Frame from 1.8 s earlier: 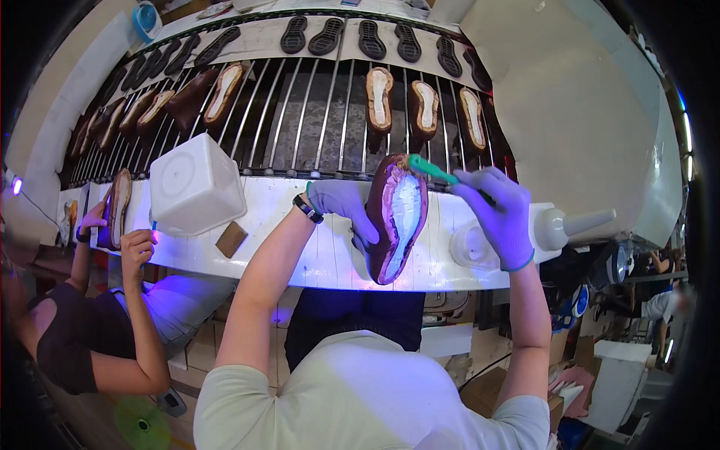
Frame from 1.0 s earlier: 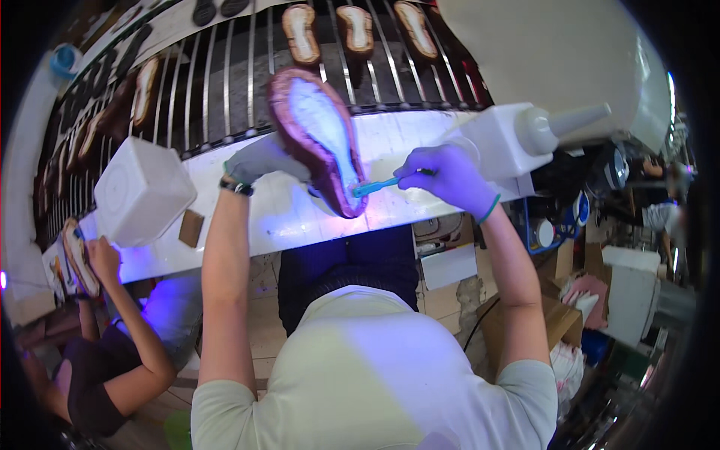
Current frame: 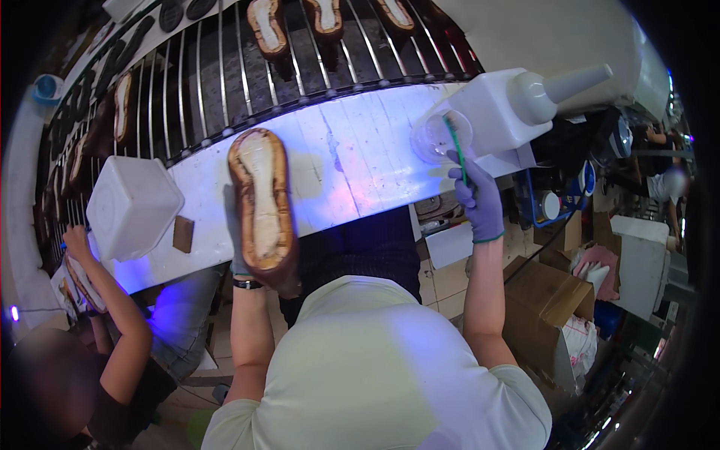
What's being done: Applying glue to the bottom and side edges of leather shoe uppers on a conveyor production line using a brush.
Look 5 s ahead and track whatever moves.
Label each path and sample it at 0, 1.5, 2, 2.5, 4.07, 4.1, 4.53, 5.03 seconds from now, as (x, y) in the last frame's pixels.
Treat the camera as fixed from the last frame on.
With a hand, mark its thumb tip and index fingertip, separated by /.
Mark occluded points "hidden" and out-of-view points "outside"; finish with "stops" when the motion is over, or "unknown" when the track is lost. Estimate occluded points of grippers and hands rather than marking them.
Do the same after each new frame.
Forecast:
green glue brush: (457, 146) (371, 86) (374, 131) (379, 182) (384, 227) stops
brown leather shoe upper: (264, 208) (335, 199) (336, 215) (326, 216) (337, 218) (338, 220) (316, 279) (344, 275)
left hand: (259, 199)/(261, 182) (353, 218)/(312, 145) (338, 207)/(327, 148) (313, 187)/(323, 151) (324, 155)/(350, 165) (328, 158)/(352, 168) (344, 225)/(383, 219) (400, 278)/(424, 242)
right hand: (467, 161)/(451, 155) (401, 114)/(397, 95) (419, 138)/(401, 119) (414, 179)/(400, 163) (410, 217)/(396, 204) (409, 218)/(396, 204) (406, 219)/(386, 205) (406, 216)/(386, 205)

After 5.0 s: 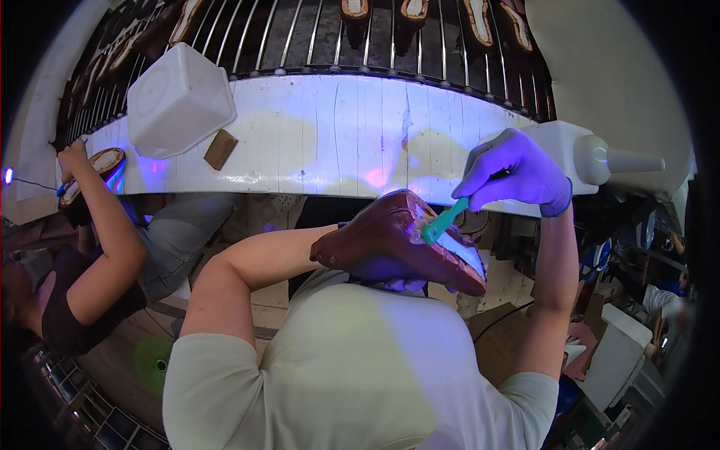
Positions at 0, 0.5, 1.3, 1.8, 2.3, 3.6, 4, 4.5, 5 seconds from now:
green glue brush: (448, 216) (443, 186) (498, 188) (410, 134) (459, 166) (417, 168) (423, 160) (422, 162) (500, 165)
brown leather shoe upper: (399, 243) (410, 220) (363, 167) (348, 152) (333, 143) outside stops
brown leather shoe upper: (412, 17) (412, 17) (412, 17) (412, 17) (412, 17) (412, 17) outside (438, 6) (320, 24)
left hand: (445, 267)/(474, 243) (445, 237)/(462, 213) (367, 109)/(389, 124) (346, 122)/(338, 111) (322, 214)/(314, 143) (339, 1)/outside outside outside (250, 76)/(226, 58)
right hand: (473, 210)/(461, 192) (477, 192)/(469, 173) (504, 199)/(492, 183) (429, 153)/(423, 148) (458, 182)/(442, 178) (409, 189)/(408, 175) (431, 171)/(410, 170) (428, 186)/(411, 174) (501, 193)/(505, 185)

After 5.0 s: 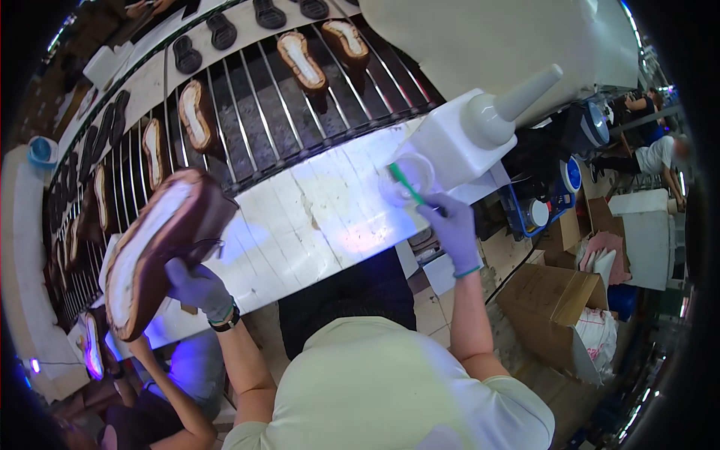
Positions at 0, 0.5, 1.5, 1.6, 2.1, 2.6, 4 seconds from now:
green glue brush: (407, 186) (422, 190) (337, 288) (334, 308) (341, 249) (344, 236) (335, 282)
brown leather shoe upper: (161, 250) (244, 274) (328, 276) (331, 276) (327, 280) (326, 282) (321, 278)
left hand: (167, 258)/(147, 247) (275, 266)/(247, 257) (314, 275)/(308, 260) (316, 271)/(306, 255) (323, 275)/(294, 261) (331, 271)/(300, 269) (330, 271)/(292, 260)
right hand: (421, 212)/(423, 199) (435, 204)/(440, 197) (359, 290)/(347, 270) (356, 308)/(342, 288) (359, 261)/(355, 247) (368, 237)/(366, 231) (361, 294)/(347, 276)

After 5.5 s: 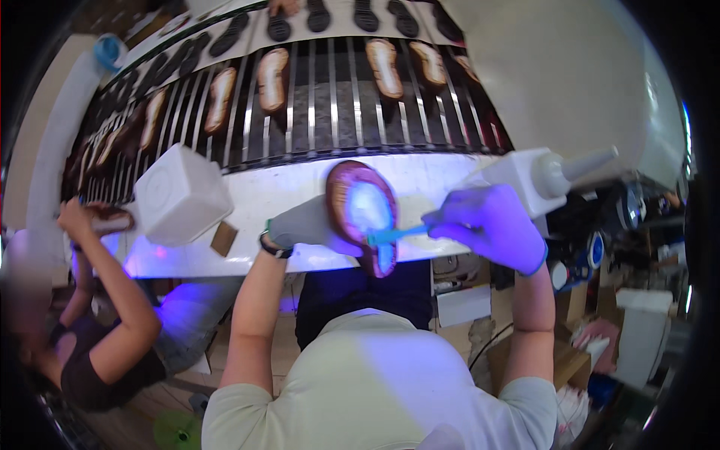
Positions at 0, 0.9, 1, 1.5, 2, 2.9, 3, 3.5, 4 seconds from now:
green glue brush: (399, 234) (479, 223) (476, 219) (422, 261) (413, 227) (413, 181) (415, 200) (411, 287) (413, 276)
brown leather shoe upper: (363, 216) (311, 226) (323, 229) (370, 232) (373, 236) (382, 240) (381, 239) (366, 235) (370, 238)
left hand: (351, 257)/(364, 213) (282, 211)/(314, 201) (298, 210)/(324, 195) (340, 198)/(362, 194) (358, 209)/(368, 196) (380, 227)/(380, 203) (374, 222)/(380, 205) (352, 202)/(364, 202) (358, 197)/(373, 205)
right hand: (442, 219)/(436, 205) (484, 234)/(478, 228) (484, 232)/(473, 226) (453, 268)/(444, 246) (439, 241)/(433, 220) (444, 196)/(435, 182) (446, 210)/(435, 195) (440, 275)/(427, 263) (441, 271)/(428, 259)

